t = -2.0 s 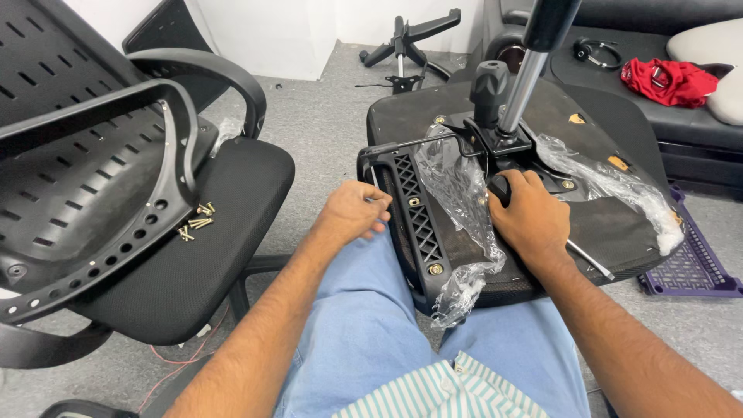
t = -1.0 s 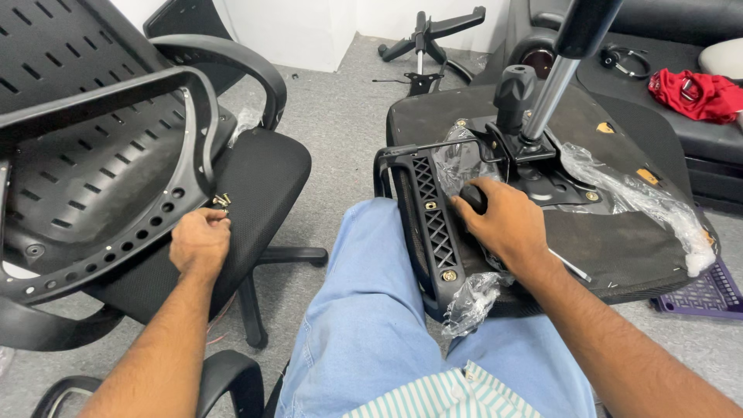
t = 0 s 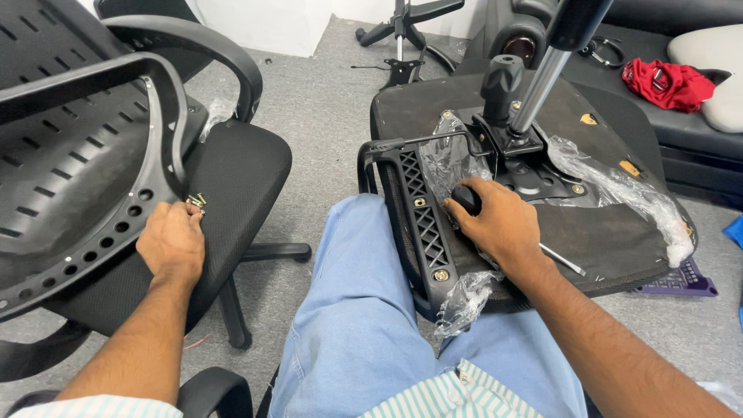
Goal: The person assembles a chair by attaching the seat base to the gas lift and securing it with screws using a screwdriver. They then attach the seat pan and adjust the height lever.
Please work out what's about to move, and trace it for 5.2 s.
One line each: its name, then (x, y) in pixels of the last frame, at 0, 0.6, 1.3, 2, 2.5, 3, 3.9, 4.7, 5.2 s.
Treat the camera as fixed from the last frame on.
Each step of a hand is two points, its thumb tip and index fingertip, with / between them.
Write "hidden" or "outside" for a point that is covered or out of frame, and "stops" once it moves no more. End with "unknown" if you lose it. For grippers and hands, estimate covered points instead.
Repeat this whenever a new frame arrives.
black chair seat with gas lift: (525, 186) (525, 187) (542, 193) (532, 192) (513, 190) (509, 191) stops
black lattice armrest: (416, 216) (416, 216) (416, 216) (412, 220) (402, 219) (411, 222) (438, 242) stops
black-handled screwdriver: (470, 202) (472, 200) (472, 182) (549, 173) (600, 218) (615, 224) (644, 215) (487, 197) (474, 188)
brass screw: (193, 206) (218, 179) (437, 179) hidden hidden hidden hidden hidden hidden
left hand: (199, 215)/(193, 215) (219, 182)/(215, 181) (434, 186)/(432, 176) (365, 179)/(368, 171) (374, 165)/(378, 156) (392, 165)/(398, 178) (409, 188)/(412, 207) (399, 192)/(417, 205) (398, 190)/(418, 204)
right hand: (449, 202)/(461, 188) (453, 203)/(464, 188) (436, 191)/(446, 182) (539, 182)/(544, 194) (595, 229)/(604, 218) (604, 231)/(605, 223) (623, 216)/(622, 210) (483, 206)/(490, 200) (458, 203)/(480, 212)

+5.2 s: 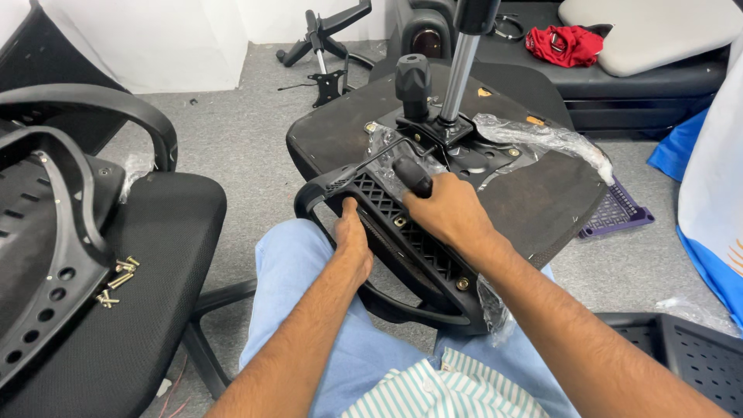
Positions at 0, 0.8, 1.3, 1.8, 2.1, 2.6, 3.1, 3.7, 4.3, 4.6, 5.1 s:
black chair seat with gas lift: (448, 180) (446, 178) (450, 174) (450, 164) (458, 161) (448, 157) (445, 157) (452, 156) (450, 159) stops
black lattice armrest: (392, 237) (393, 245) (400, 244) (400, 241) (406, 241) (408, 238) (408, 228) (419, 229) (428, 220) (435, 219) (458, 221)
black-handled screwdriver: (414, 179) (382, 208) (374, 206) (375, 207) (377, 205) (380, 206) (408, 233) (416, 250) (437, 244) (446, 243) (475, 247)
left hand: (347, 197)/(371, 206) (350, 199)/(380, 203) (357, 200)/(384, 205) (344, 212)/(349, 224) (263, 182)/(271, 186) (317, 142)/(314, 159) (320, 139)/(311, 170) (323, 144)/(304, 176) (332, 139)/(316, 173) (334, 139)/(320, 173) (335, 155)/(329, 188)
right hand: (403, 197)/(427, 200) (373, 226)/(412, 201) (377, 228)/(405, 210) (378, 228)/(401, 206) (379, 228)/(402, 205) (381, 226)/(404, 208) (400, 277)/(439, 217) (427, 283)/(447, 245) (447, 275)/(464, 231) (458, 276)/(465, 223) (486, 280)/(480, 215)

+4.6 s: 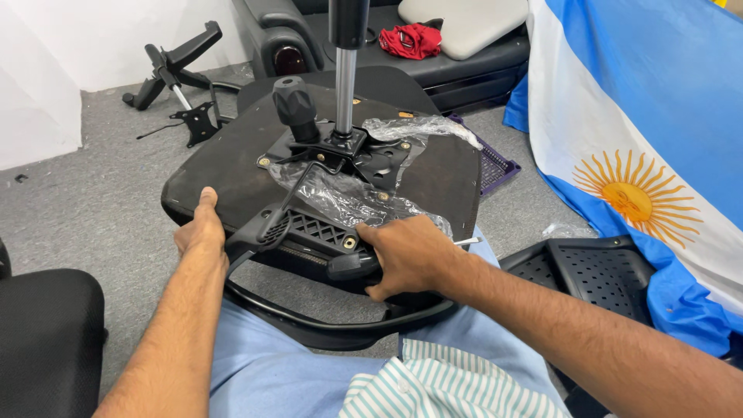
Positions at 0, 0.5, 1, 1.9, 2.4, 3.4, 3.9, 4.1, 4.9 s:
black chair seat with gas lift: (331, 181) (329, 181) (340, 181) (333, 186) (331, 183) (328, 181) (314, 179) stops
black lattice armrest: (334, 251) (352, 245) (384, 240) (394, 237) (390, 238) (391, 238) (362, 240) stops
black-handled screwdriver: (354, 266) (383, 261) (425, 248) (430, 243) (434, 238) (410, 206) (284, 225) (289, 221) (304, 205)
left hand: (209, 188)/(205, 226) (215, 205)/(220, 240) (240, 228)/(257, 264) (258, 269)/(269, 305) (301, 256)/(266, 319) (332, 260)/(266, 318) (283, 248)/(307, 236) (271, 225)/(302, 221) (314, 217)/(294, 204)
right hand: (374, 295)/(367, 240) (400, 290)/(378, 228) (440, 272)/(399, 216) (444, 251)/(403, 210) (443, 251)/(403, 208) (423, 216)/(391, 182) (295, 247)/(300, 218) (292, 250)/(309, 226) (337, 189)/(331, 183)

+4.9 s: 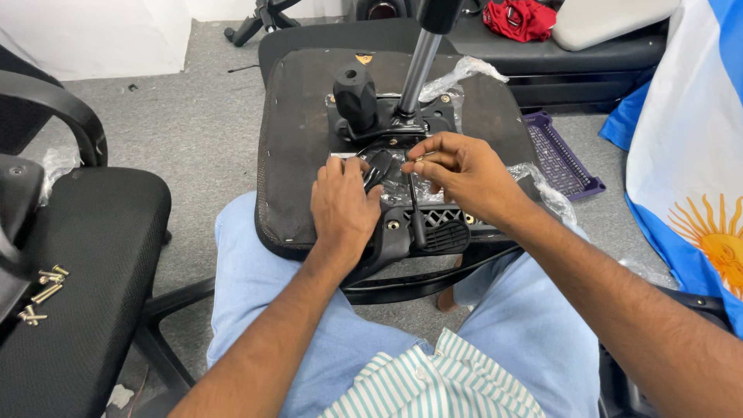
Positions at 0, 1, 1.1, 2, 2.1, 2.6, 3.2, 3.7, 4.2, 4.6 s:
black lattice armrest: (467, 223) (451, 212) (452, 212) (455, 219) (453, 219) (453, 215) (459, 211) (461, 214) (455, 216) (455, 229)
black-handled screwdriver: (374, 174) (352, 196) stops
brass screw: (416, 160) (537, 161) (544, 163) (546, 167) (547, 168) (545, 167) (545, 164) (551, 135) hidden hidden
left hand: (380, 189)/(364, 171) (401, 268)/(376, 214) (402, 268)/(375, 212) (404, 265)/(381, 213) stops
right hand: (417, 166)/(410, 158) (545, 153)/(534, 170) (554, 155)/(537, 171) (554, 163)/(543, 186) (555, 162)/(540, 184) (551, 161)/(542, 186) (551, 159)/(541, 184) (565, 133)/(565, 150) (542, 169)/(534, 186) (553, 182)/(545, 197)

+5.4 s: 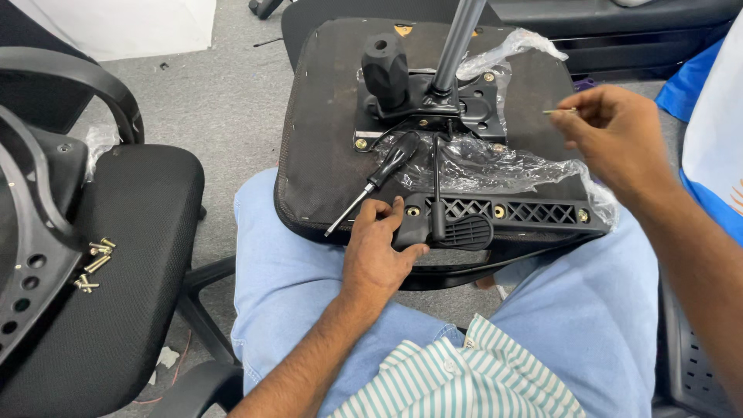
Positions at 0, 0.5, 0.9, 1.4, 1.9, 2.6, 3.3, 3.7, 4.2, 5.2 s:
black lattice armrest: (496, 217) (495, 220) (491, 219) (501, 220) (495, 223) (477, 222) stops
brass screw: (558, 111) (582, 138) hidden hidden hidden hidden (412, 159) (390, 201) (389, 207) hidden
left hand: (429, 251)/(397, 198) (402, 224)/(396, 206) (397, 228)/(345, 248) (404, 223)/(334, 258) (395, 218)/(369, 240) (375, 203)/(346, 215) (385, 206)/(366, 223) (385, 206)/(356, 225) stops
right hand: (558, 118)/(564, 116) (591, 135)/(576, 146) (584, 152)/(564, 165) (581, 166)/(566, 171) (579, 179)/(565, 184) (586, 169)/(574, 182) (422, 161)/(413, 147) (392, 196)/(383, 189) (393, 207)/(386, 201) (402, 210)/(392, 202)

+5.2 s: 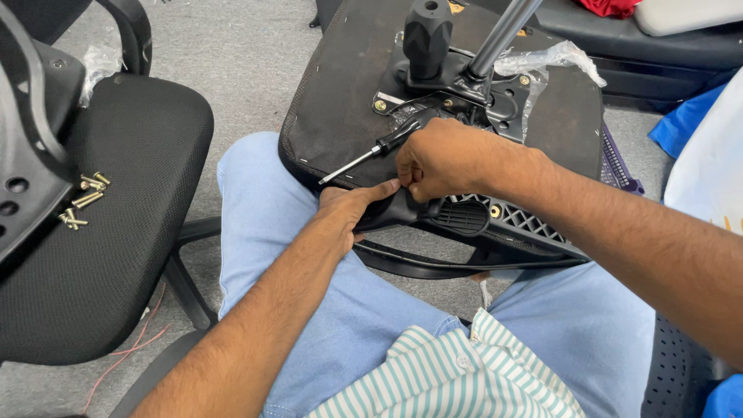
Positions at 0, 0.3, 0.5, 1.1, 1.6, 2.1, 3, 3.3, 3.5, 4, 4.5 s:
black lattice armrest: (491, 217) (492, 217) (492, 218) (490, 219) (484, 228) (476, 233) (474, 234) (475, 235) (474, 234) (472, 229) (474, 225)
right hand: (421, 190)/(411, 181) (419, 190)/(413, 184) (420, 191)/(418, 186) (415, 201)/(425, 180) (415, 197)/(424, 187) (415, 195)/(427, 185) (423, 188)/(424, 181) (411, 189)/(430, 187) (404, 191)/(430, 177) (414, 189)/(427, 184) (418, 196)/(415, 178)

